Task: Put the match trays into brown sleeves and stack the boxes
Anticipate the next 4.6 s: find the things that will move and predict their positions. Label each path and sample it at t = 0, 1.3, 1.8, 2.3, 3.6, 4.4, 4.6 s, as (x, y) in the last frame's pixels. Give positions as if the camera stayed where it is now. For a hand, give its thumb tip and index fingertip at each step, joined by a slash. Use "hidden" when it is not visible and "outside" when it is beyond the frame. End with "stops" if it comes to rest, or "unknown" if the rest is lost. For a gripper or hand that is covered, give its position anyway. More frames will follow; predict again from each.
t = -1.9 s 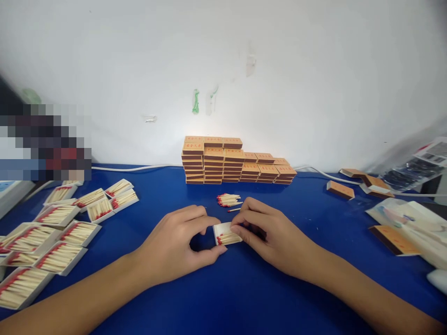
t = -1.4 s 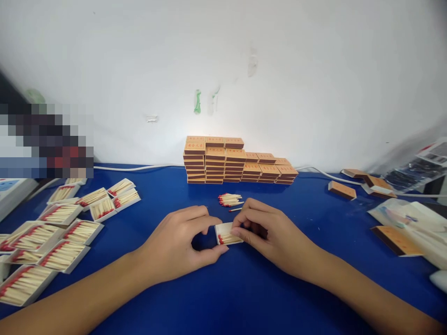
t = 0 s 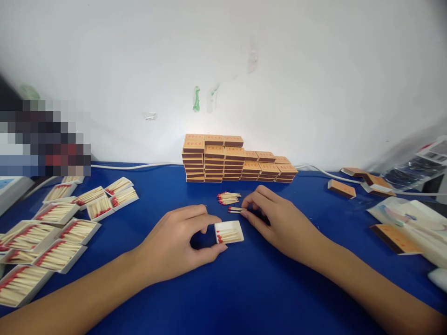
right hand: (246, 210)/(245, 213) (245, 212)/(235, 206) (244, 210)/(246, 215) (248, 209)/(250, 212) (242, 214)/(230, 205) (254, 210)/(255, 214) (248, 214)/(250, 219)

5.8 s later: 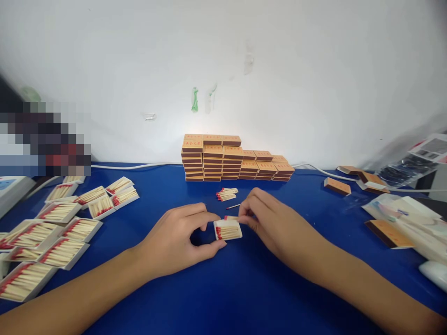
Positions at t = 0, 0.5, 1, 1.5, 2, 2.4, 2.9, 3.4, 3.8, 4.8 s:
red-tipped matchstick: (233, 207) (233, 207) (234, 212) (226, 225) hidden hidden hidden hidden hidden hidden
red-tipped matchstick: hidden hidden hidden hidden hidden hidden (235, 213) (235, 217) (238, 216) (229, 225)
right hand: (239, 214)/(242, 220) (241, 210)/(230, 202) (239, 210)/(241, 214) (234, 222)/(234, 226) (231, 210)/(218, 195) (240, 211)/(234, 209) (242, 210)/(244, 214) (243, 214)/(247, 218) (246, 209)/(249, 216) (239, 222)/(242, 228)

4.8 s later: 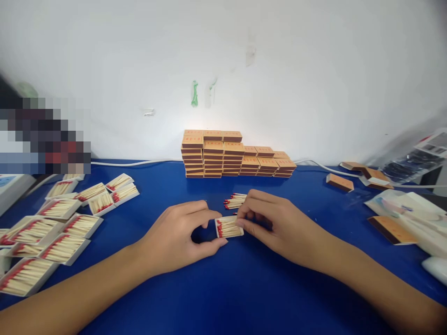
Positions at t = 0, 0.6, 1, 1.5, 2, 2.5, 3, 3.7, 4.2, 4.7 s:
red-tipped matchstick: hidden (234, 210) (235, 212) (228, 223) hidden hidden hidden hidden hidden hidden
red-tipped matchstick: hidden hidden hidden hidden hidden hidden (238, 212) (231, 220) hidden hidden
red-tipped matchstick: hidden hidden hidden hidden hidden hidden hidden hidden (240, 215) (228, 224)
right hand: (240, 218)/(243, 224) (242, 209)/(238, 210) (242, 209)/(238, 211) (238, 217)/(239, 222) (244, 208)/(238, 211) (242, 209)/(233, 207) (243, 210)/(248, 211) (241, 214)/(243, 222) (248, 209)/(251, 216) (239, 219)/(239, 223)

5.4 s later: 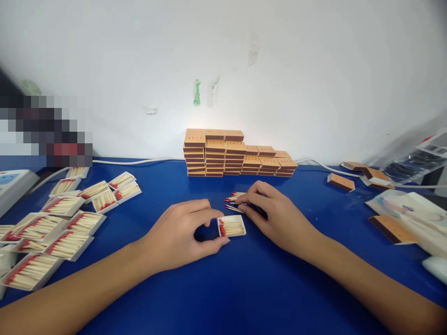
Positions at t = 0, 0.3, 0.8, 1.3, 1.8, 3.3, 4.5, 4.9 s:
right hand: (244, 204)/(233, 203) (241, 209)/(239, 213) (248, 202)/(247, 206) (247, 201)/(243, 204) (246, 203)/(247, 208) (246, 201)/(238, 201) (246, 204)/(230, 198) (244, 208)/(232, 204)

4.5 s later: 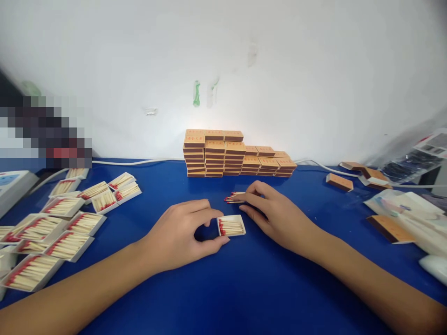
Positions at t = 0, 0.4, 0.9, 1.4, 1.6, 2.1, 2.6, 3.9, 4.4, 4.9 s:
red-tipped matchstick: hidden hidden hidden (236, 201) (236, 201) (235, 204) (229, 223) hidden hidden hidden
right hand: (246, 203)/(230, 197) (244, 208)/(232, 203) (245, 205)/(247, 210) (249, 201)/(241, 200) (247, 201)/(240, 198) (242, 203)/(239, 204) (238, 217)/(239, 222) (244, 202)/(245, 205) (246, 203)/(249, 210) (245, 202)/(244, 206)

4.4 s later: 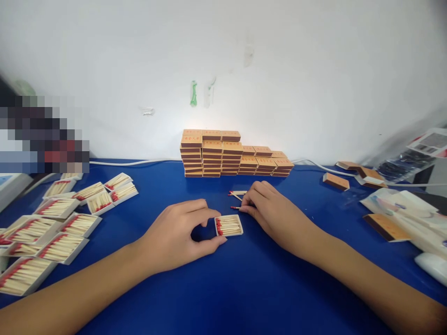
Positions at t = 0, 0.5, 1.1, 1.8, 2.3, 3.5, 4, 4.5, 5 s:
red-tipped matchstick: hidden hidden (237, 190) (237, 190) (237, 190) (237, 190) (237, 190) (234, 201) hidden
left hand: (220, 235)/(223, 221) (222, 236)/(224, 221) (221, 236)/(223, 221) (221, 236)/(223, 222) (221, 236)/(224, 220) (221, 235)/(223, 221) (221, 235)/(223, 221) (221, 233)/(223, 220) (219, 228)/(221, 211)
right hand: (243, 203)/(246, 211) (242, 202)/(241, 206) (245, 198)/(243, 201) (245, 198)/(244, 203) (243, 203)/(238, 203) (244, 197)/(244, 203) (243, 201)/(240, 203) (244, 200)/(244, 206) (271, 162)/(271, 169)

